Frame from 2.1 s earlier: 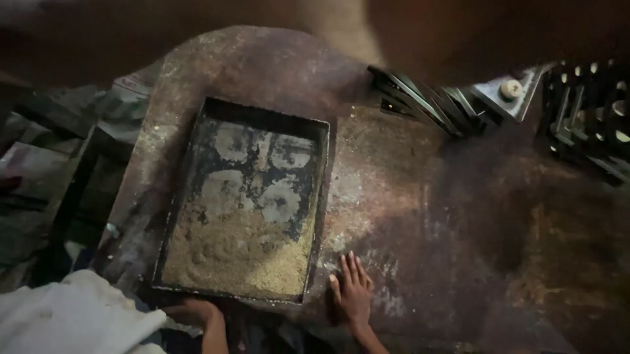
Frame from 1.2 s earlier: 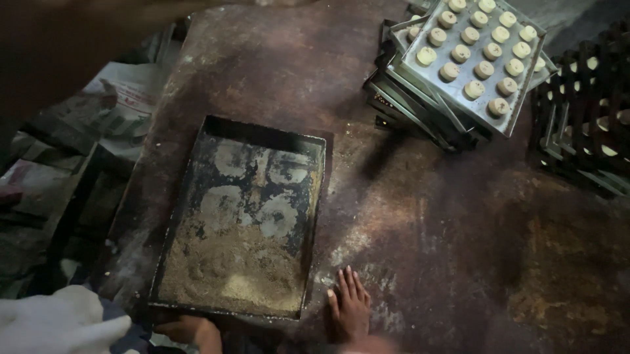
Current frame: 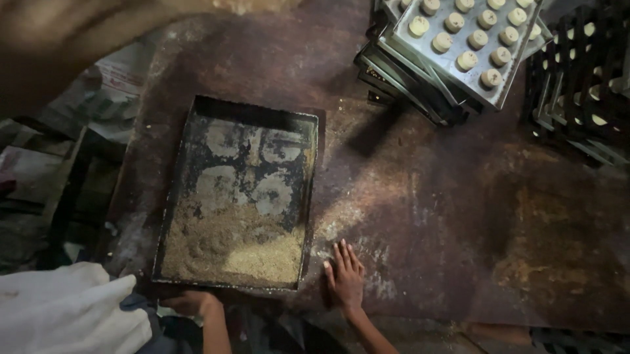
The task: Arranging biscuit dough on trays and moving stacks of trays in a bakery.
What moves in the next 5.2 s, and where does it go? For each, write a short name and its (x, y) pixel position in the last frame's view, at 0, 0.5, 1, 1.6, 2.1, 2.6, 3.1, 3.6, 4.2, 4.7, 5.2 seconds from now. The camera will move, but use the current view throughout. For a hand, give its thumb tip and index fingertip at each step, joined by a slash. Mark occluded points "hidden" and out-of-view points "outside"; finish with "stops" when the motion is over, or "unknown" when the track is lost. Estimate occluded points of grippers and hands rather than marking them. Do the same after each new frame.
dark baking tray of biscuit dough rounds: hidden hidden hidden hidden hidden hidden outside outside outside (186, 177) (369, 271)
right hand: (327, 267)/(337, 247) (334, 281)/(344, 262) (332, 278)/(342, 257) (328, 276)/(338, 255) (327, 274)/(337, 254) (333, 265)/(342, 249) (313, 225)/(317, 221) outside outside (279, 297)/(284, 299) outside

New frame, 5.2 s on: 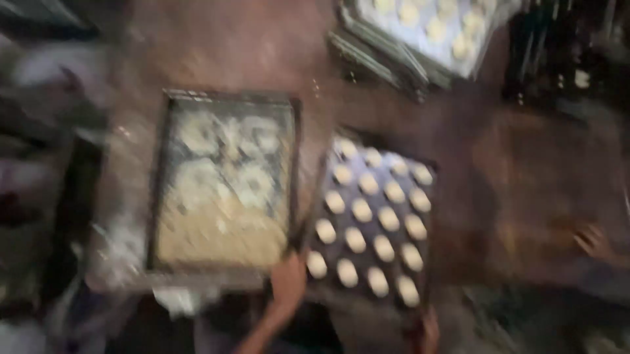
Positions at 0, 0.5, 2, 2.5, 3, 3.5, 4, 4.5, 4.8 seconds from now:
dark baking tray of biscuit dough rounds: (370, 224) (364, 173) stops
left hand: (304, 252)/(295, 261) (290, 248)/(286, 245) (333, 222)/(333, 212) (334, 176)/(334, 171) (333, 145)/(333, 141) (265, 273)/(265, 259) (258, 273)/(262, 266) (373, 251)/(376, 246) (374, 230)/(377, 225)
right hand: (414, 294)/(409, 288) (408, 231)/(406, 228) (355, 212)/(355, 204) (359, 175)/(361, 170) (361, 144)/(362, 139) (280, 267)/(277, 257) (272, 270)/(272, 266) (403, 246)/(405, 244) (399, 219)/(401, 215)

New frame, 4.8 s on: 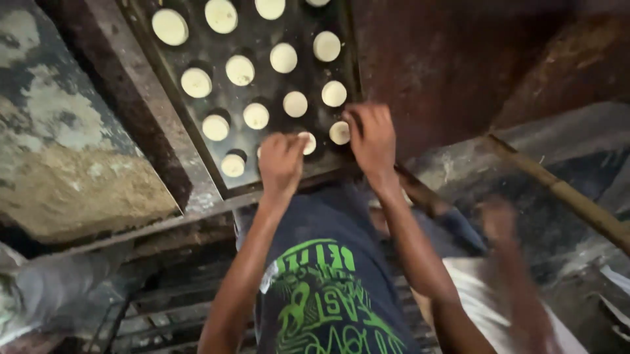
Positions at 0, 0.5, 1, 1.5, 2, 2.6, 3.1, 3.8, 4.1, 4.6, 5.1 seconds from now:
dark baking tray of biscuit dough rounds: (261, 69) (261, 69) (261, 69) (261, 69) (261, 69) (261, 69) (261, 69) (315, 88) (300, 104) (307, 155) outside
left hand: (305, 140)/(307, 134) (301, 71)/(300, 66) (296, 28)/(297, 16) (117, 208)/(99, 209) (82, 280)/(59, 284) (105, 252)/(84, 248) (128, 240)/(112, 237) (258, 211)/(238, 205) (259, 199)/(232, 204) (223, 214)/(221, 207) (45, 131)/(85, 151)
right hand: (346, 113)/(349, 107) (343, 63)/(344, 51) (348, 9)/outside (178, 217)/(154, 208) (146, 240)/(142, 234) outside (213, 97)/(191, 85) (413, 156)/(423, 148) (392, 142)/(403, 150) (398, 188)/(394, 189) (453, 174)/(428, 172)

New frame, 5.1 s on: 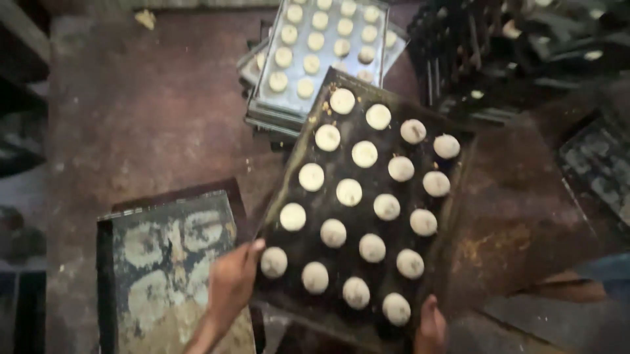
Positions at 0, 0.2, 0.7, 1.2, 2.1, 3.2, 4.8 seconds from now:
dark baking tray of biscuit dough rounds: (364, 202) (365, 110) (358, 32) (352, 36) (354, 68) (348, 58) hidden
left hand: (260, 243)/(255, 256) (263, 129)/(262, 153) (270, 22)/(265, 47) (266, 35)/(262, 42) (256, 61)/(252, 87) (248, 51)/(243, 75) outside
right hand: (435, 300)/(419, 302) (431, 197)/(415, 214) (418, 101)/(415, 117) (407, 97)/(403, 105) (410, 104)/(407, 106) (407, 100)/(406, 107) unknown

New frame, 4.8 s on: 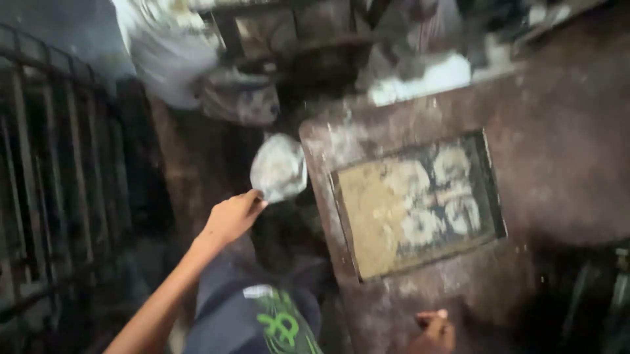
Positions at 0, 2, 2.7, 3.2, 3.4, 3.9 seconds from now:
dark baking tray of biscuit dough rounds: hidden (359, 23) outside outside outside outside
left hand: (266, 207)/(261, 202) (219, 32)/(216, 41) (284, 312)/(286, 295) (299, 351)/(288, 331) (311, 305)/(309, 295) (316, 240)/(315, 224)

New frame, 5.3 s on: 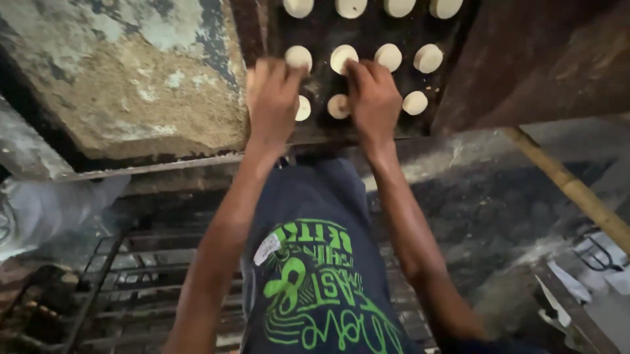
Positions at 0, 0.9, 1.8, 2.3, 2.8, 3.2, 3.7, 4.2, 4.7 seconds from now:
left hand: (299, 82)/(304, 66) outside (223, 150)/(223, 150) (358, 125)/(366, 117) (378, 75)/(384, 67) (409, 2)/outside (269, 73)/(264, 59) (179, 171)/(143, 153) (20, 334)/outside
right hand: (351, 78)/(351, 65) outside (246, 151)/(243, 142) (405, 113)/(411, 107) (421, 71)/(429, 65) (469, 16)/(477, 4) (407, 46)/(409, 38) (308, 150)/(303, 138) (187, 179)/(178, 171)

